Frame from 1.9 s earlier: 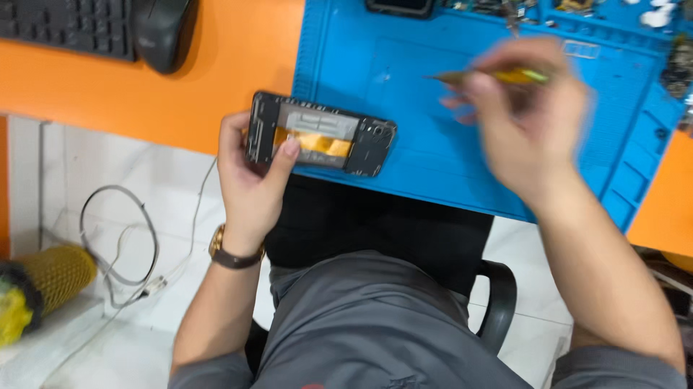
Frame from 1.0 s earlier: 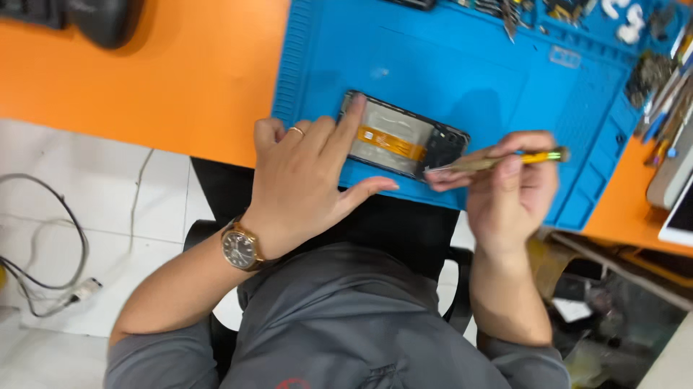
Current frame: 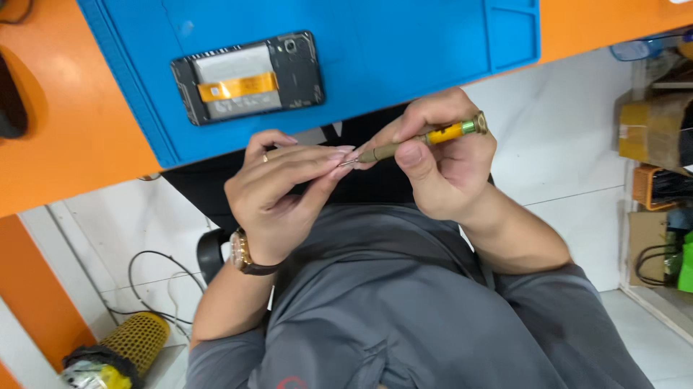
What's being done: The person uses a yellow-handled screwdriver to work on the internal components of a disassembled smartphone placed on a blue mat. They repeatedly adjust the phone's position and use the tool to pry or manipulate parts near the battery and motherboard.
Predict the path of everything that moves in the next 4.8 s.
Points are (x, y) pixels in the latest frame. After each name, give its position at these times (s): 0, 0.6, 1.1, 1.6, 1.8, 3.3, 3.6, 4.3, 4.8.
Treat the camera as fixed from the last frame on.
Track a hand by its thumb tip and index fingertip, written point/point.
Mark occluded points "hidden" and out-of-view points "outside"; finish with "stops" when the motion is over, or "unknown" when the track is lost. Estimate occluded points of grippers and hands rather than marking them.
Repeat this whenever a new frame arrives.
yellow-handled screwdriver: (417, 143) (371, 159) (325, 78) hidden hidden outside (214, 7) (247, 57) (266, 76)
left hand: (347, 166)/(340, 167) (316, 205)/(286, 163) (285, 109)/(257, 76) (281, 110)/(266, 72) (280, 113)/(267, 81) (277, 98)/(266, 76) (255, 100)/(250, 89) (247, 103)/(237, 91) (256, 106)/(245, 97)
right hand: (405, 147)/(401, 131) (357, 161)/(358, 144) (304, 84)/(307, 72) (274, 88)/(294, 76) (277, 88)/(321, 71) outside unknown

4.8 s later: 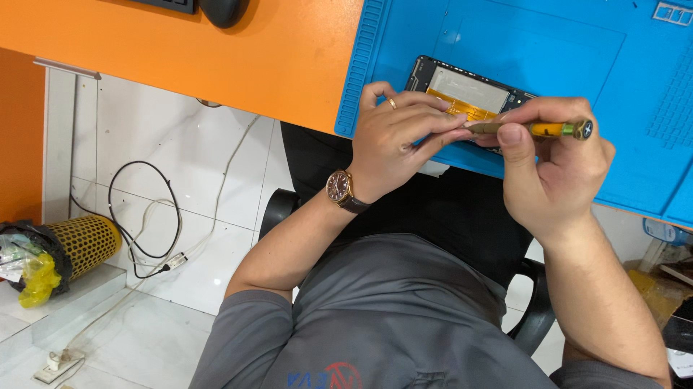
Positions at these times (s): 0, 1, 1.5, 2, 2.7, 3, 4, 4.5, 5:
opened black smartphone: (472, 105) (472, 105) (472, 105) (472, 105) (481, 113) (471, 109) (467, 134) (444, 114) (461, 109)
yellow-handled screwdriver: (527, 129) (515, 143) (643, 116) (647, 129) (616, 151) (633, 151) (648, 147) (650, 148) (662, 147)
right hand: (510, 123)/(516, 118) (487, 137)/(504, 127) (616, 106)/(632, 102) (637, 120)/(645, 114) (613, 145)/(616, 141) (647, 146)/(637, 141) (675, 149)/(645, 141) (673, 143)/(653, 140) (679, 137)/(663, 138)

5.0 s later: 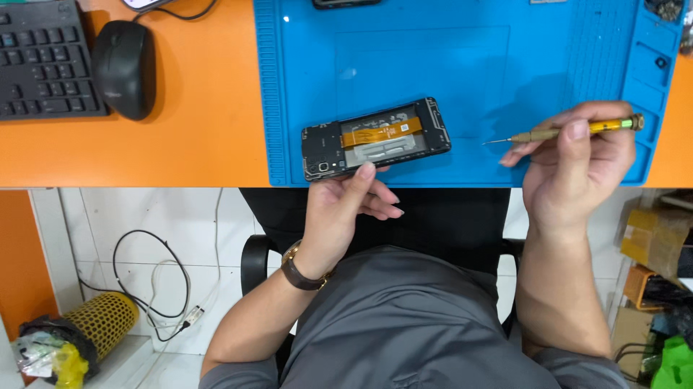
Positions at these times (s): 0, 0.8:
opened black smartphone: (376, 139) (362, 146)
yellow-handled screwdriver: (565, 132) (473, 163)
left hand: (368, 171)/(387, 172) (357, 226)/(360, 180)
right hand: (574, 122)/(566, 121) (459, 161)/(456, 152)

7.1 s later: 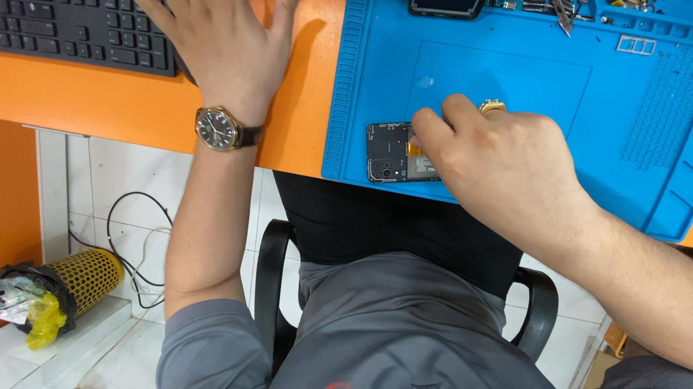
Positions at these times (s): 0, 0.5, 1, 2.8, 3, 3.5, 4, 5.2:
opened black smartphone: (431, 152) (431, 152) (431, 152) (448, 148) (465, 144) stops
yellow-handled screwdriver: hidden hidden hidden (559, 40) (537, 41) (472, 54) (511, 57) (512, 69)
right hand: (425, 132)/(446, 136) (456, 126)/(444, 136) (422, 138)/(451, 146) (519, 38)/(536, 28) (526, 46)/(519, 40) (453, 60)/(448, 49) (491, 66)/(485, 48) (490, 73)/(485, 59)

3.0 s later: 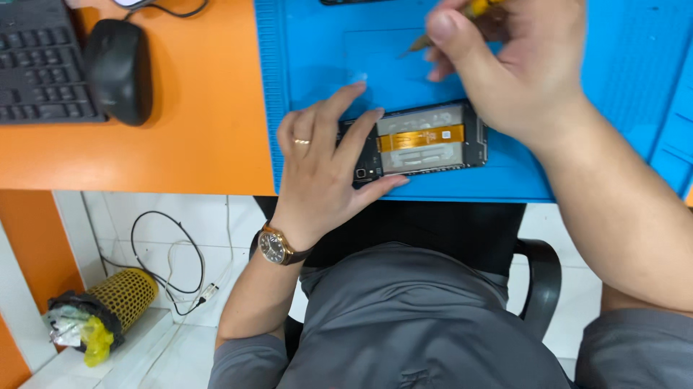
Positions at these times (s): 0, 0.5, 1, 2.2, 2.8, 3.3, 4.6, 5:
yellow-handled screwdriver: (457, 22) (394, 45) (426, 48) (432, 61) (430, 65) (431, 67) (427, 70) (438, 60)
left hand: (410, 177)/(376, 114) (342, 107)/(327, 84) (355, 69)/(345, 50) (367, 84)/(362, 74) (370, 86)/(358, 80) (371, 86)/(359, 82) (369, 86)/(359, 80) (365, 96)/(345, 64)
right hand: (441, 32)/(440, 22) (373, 57)/(369, 43) (404, 64)/(399, 41) (407, 71)/(404, 52) (406, 76)/(403, 57) (407, 75)/(403, 59) (399, 78)/(398, 64) (416, 65)/(414, 52)

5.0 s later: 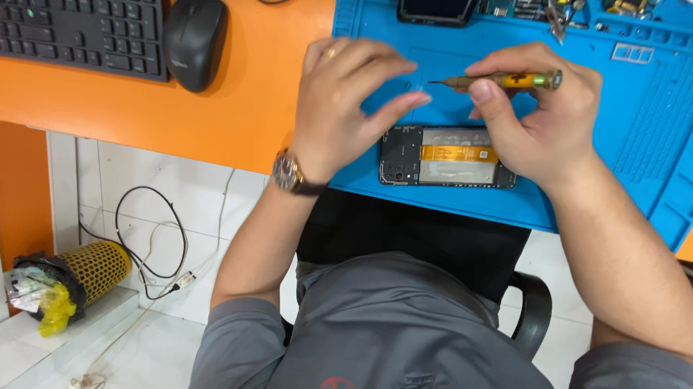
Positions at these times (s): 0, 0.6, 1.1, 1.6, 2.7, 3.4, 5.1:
opened black smartphone: (448, 157) (450, 156) (466, 151) (527, 133) (448, 155) stops
yellow-handled screwdriver: (498, 81) (520, 58) outside outside (687, 197) (539, 205) (630, 150)
left hand: (426, 101)/(413, 70) (405, 183)/(391, 117) (408, 182)/(392, 109) (507, 166)/(484, 85) (424, 118)/(452, 101) (333, 130)/(350, 114) unknown
right hand: (478, 82)/(476, 71) (495, 62)/(495, 48) outside/(691, 64) outside outside/(688, 181) (527, 203)/(528, 189) (622, 148)/(630, 131)

